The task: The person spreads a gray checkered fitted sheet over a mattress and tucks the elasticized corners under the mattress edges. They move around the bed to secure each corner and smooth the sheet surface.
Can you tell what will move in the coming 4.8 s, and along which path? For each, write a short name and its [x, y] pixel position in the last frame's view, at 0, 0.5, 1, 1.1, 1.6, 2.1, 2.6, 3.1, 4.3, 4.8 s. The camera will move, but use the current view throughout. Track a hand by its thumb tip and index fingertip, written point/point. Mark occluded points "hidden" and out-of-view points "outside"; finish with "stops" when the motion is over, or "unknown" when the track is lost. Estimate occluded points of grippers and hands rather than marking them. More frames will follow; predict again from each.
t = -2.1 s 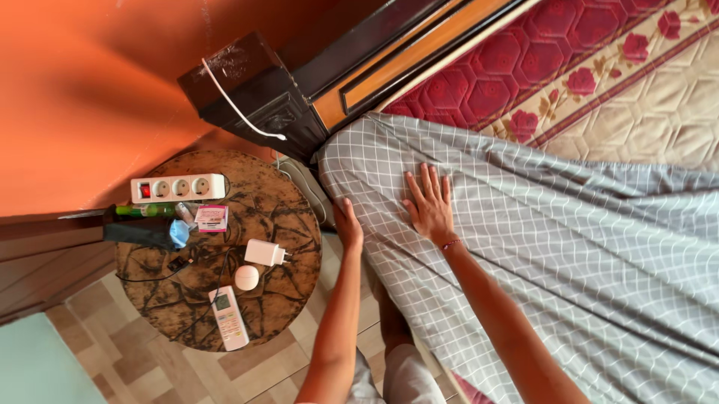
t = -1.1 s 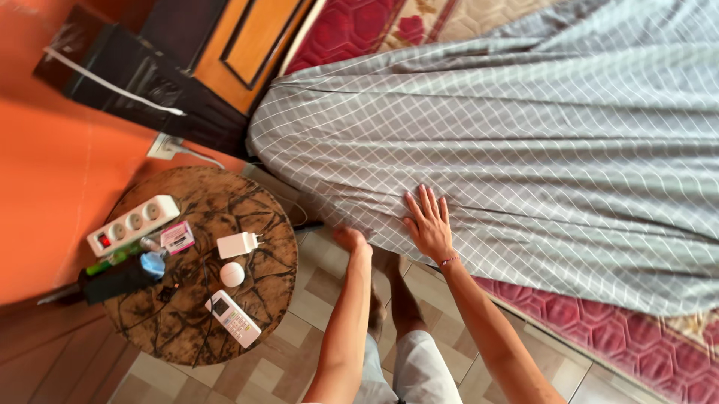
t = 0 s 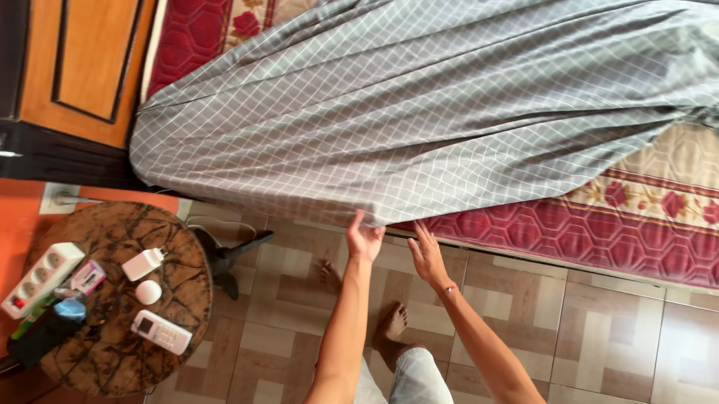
gray checkered fitted sheet: [438, 107] [439, 116] [457, 131] [462, 136] [499, 150] [481, 144] [461, 138] [479, 139] [465, 81] [475, 57]
left hand: [358, 210]/[364, 209] [365, 243]/[371, 236] [370, 241]/[402, 229] [392, 233]/[419, 223] [391, 209]/[413, 198] [394, 206]/[407, 196] [411, 264]/[413, 261] [390, 259]/[405, 259] [366, 188]/[372, 187] [353, 105]/[367, 105]
right hand: [410, 240]/[414, 221] [474, 233]/[454, 222] [472, 264]/[472, 266] [473, 279]/[469, 275] [478, 305]/[475, 309] [494, 299]/[482, 285] [475, 290]/[464, 286] [500, 259]/[472, 239] [523, 239]/[510, 224] [610, 218]/[584, 185]

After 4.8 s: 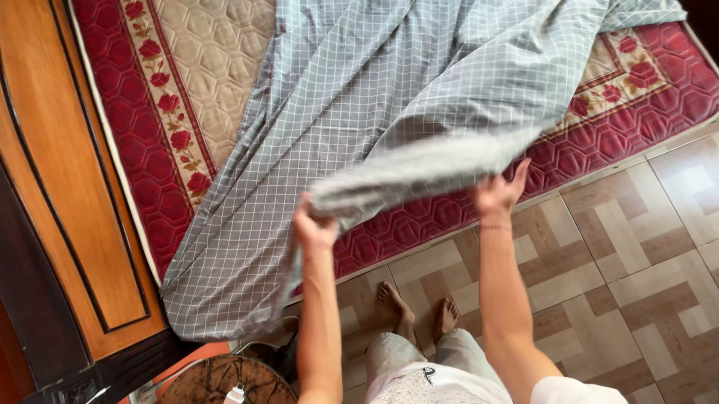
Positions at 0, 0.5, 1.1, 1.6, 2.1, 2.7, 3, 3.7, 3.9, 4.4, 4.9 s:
gray checkered fitted sheet: [365, 118] [366, 130] [398, 136] [458, 134] [513, 126] [518, 77] [511, 53] [548, 15] [546, 17] [577, 21] [590, 35]
left hand: [306, 199]/[316, 190] [308, 237]/[314, 234] [450, 224]/[421, 202] [598, 252]/[583, 249] [600, 254]/[591, 245] [621, 163]/[619, 171] [653, 126]/[659, 125] [643, 149]/[647, 156] [615, 142]/[610, 132] [589, 114]/[586, 112] [670, 99]/[676, 104]
right hand: [527, 162]/[496, 149] [512, 197]/[486, 191] [590, 202]/[582, 183] outside/[673, 205] outside outside outside outside outside outside outside

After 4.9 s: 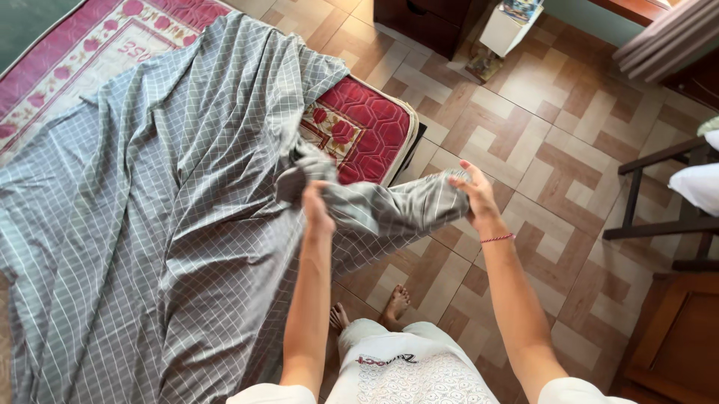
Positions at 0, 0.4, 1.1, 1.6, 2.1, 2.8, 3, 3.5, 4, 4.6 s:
gray checkered fitted sheet: [180, 213] [189, 229] [180, 195] [155, 168] [141, 172] [177, 167] [190, 152] [235, 153] [249, 140] [257, 116]
left hand: [321, 183]/[328, 183] [410, 222]/[414, 222] [317, 138]/[328, 156] [196, 68]/[201, 67] [132, 66]/[107, 59] [346, 138]/[323, 129] [362, 109]/[334, 72] [379, 113]/[379, 107] [374, 114]/[376, 107] [379, 99]/[383, 74]
right hand: [451, 180]/[459, 164] [398, 190]/[386, 187] [357, 138]/[348, 141] [335, 131]/[331, 129] [340, 107]/[338, 108] [376, 80]/[370, 81] [379, 77]/[371, 71] [424, 109]/[422, 105] [433, 131]/[431, 129] [422, 125]/[421, 127]

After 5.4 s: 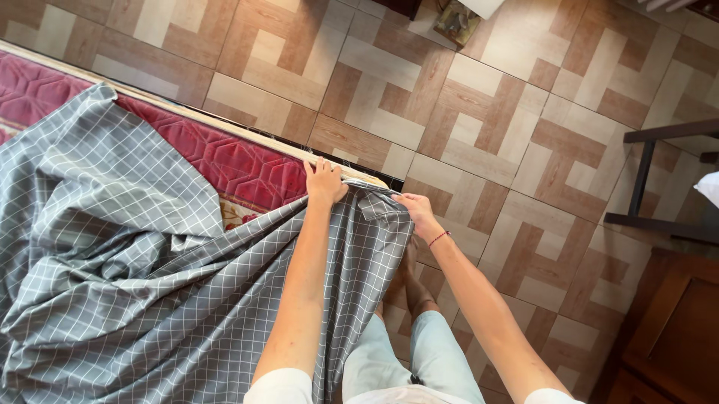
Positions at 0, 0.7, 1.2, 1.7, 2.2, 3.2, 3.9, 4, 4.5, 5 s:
gray checkered fitted sheet: [157, 275] [175, 277] [179, 287] [185, 296] [186, 282] [182, 276] [186, 271] [184, 271] [188, 264] [170, 277]
left hand: [345, 184]/[335, 168] [357, 190]/[343, 173] [371, 195]/[344, 174] [373, 199]/[344, 175] [353, 182]/[344, 177] [352, 172]/[348, 174] [346, 167]/[344, 172] [346, 167]/[344, 171] [348, 168]/[346, 169] [334, 191]/[319, 175]
right hand: [394, 196]/[394, 201] [408, 206]/[404, 206] [415, 192]/[415, 189] [418, 172]/[414, 168] [406, 167]/[404, 166] [377, 173]/[378, 176] [365, 195]/[374, 175] [363, 194]/[375, 174] [363, 190]/[374, 176] [365, 189]/[380, 171]

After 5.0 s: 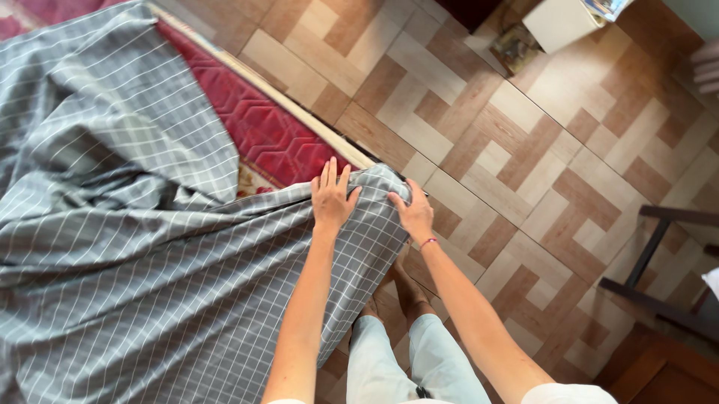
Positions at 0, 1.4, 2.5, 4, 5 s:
gray checkered fitted sheet: [163, 236] [19, 339] [123, 373] [37, 365] [130, 313]
left hand: [358, 189]/[346, 169] [281, 219]/[277, 221] [447, 217]/[431, 197] [336, 100]/[303, 93] [409, 4]/[398, 29]
right hand: [389, 195]/[407, 181] [346, 199]/[337, 193] [410, 164]/[399, 167] [340, 59]/[308, 77] outside

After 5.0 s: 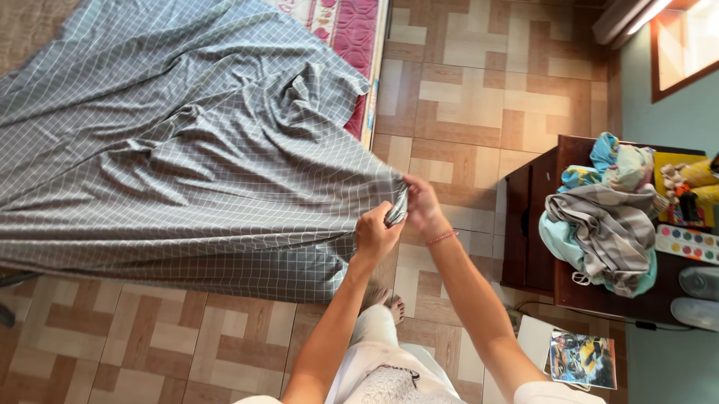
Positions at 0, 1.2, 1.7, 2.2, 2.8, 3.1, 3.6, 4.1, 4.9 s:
gray checkered fitted sheet: [197, 163] [178, 96] [168, 52] [198, 77] [211, 69] [206, 20] [162, 47] [173, 79] [186, 64]
left hand: [404, 216]/[392, 217] [381, 119]/[368, 125] [350, 49]/[311, 33] [362, 58]/[367, 57] [369, 44]/[373, 42] outside outside [286, 13]/[289, 15] [291, 48]/[285, 53]
right hand: [406, 175]/[396, 176] [389, 25]/[381, 20] [355, 7]/[331, 6] [392, 29]/[366, 42] outside outside outside outside outside

